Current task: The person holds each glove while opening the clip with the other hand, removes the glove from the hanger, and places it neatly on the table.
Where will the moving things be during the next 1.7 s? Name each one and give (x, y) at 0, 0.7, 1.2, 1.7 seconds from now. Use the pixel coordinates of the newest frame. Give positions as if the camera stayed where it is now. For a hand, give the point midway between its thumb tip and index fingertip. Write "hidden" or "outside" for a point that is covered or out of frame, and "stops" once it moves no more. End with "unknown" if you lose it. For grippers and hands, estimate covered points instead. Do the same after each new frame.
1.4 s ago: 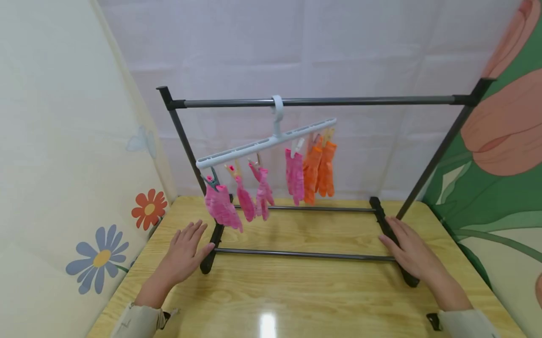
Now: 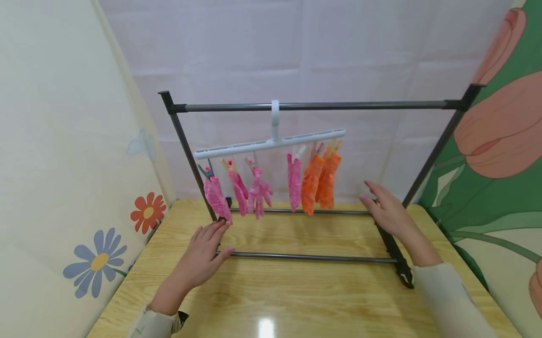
left hand: (234, 237) (250, 234) (261, 233) (276, 230)
right hand: (370, 188) (361, 163) (354, 147) (343, 147)

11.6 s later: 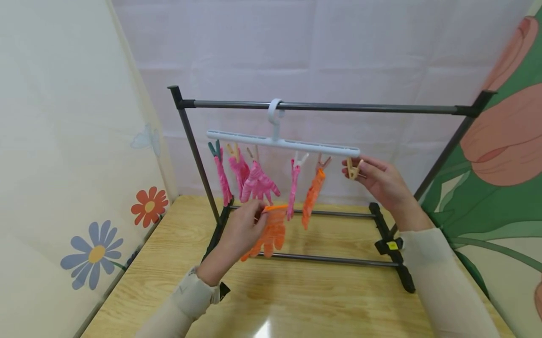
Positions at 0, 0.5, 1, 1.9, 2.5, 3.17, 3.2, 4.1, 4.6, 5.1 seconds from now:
orange knit glove: (272, 232) (262, 232) (247, 231) (215, 232) (201, 233) (188, 233) (187, 233) (176, 236) (173, 240) (174, 242)
left hand: (272, 214) (262, 214) (248, 212) (213, 212) (199, 212) (184, 211) (184, 210) (174, 216) (172, 220) (174, 223)

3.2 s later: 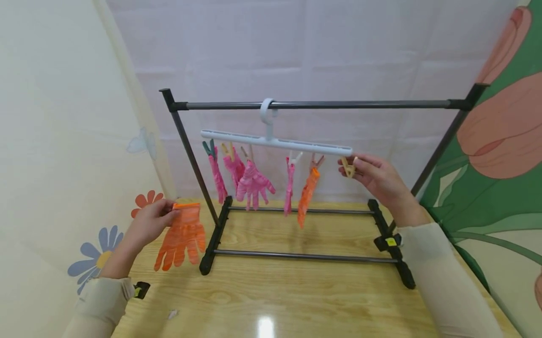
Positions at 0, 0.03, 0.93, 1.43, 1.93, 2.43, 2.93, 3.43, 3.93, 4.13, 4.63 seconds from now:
orange knit glove: (184, 234) (183, 234) (174, 237) (172, 240) (173, 242) (174, 242) (173, 242) (170, 247) (168, 248) stops
left hand: (181, 212) (180, 212) (171, 217) (169, 221) (171, 224) (173, 223) (173, 223) (168, 227) (165, 228) (165, 229) (163, 232)

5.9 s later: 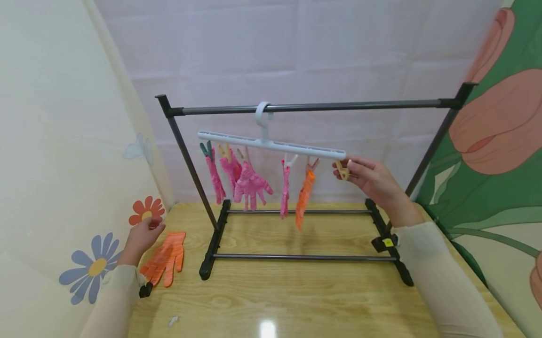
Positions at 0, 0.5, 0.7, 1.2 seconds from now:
left hand: (163, 226) (162, 222) (162, 218) (164, 209)

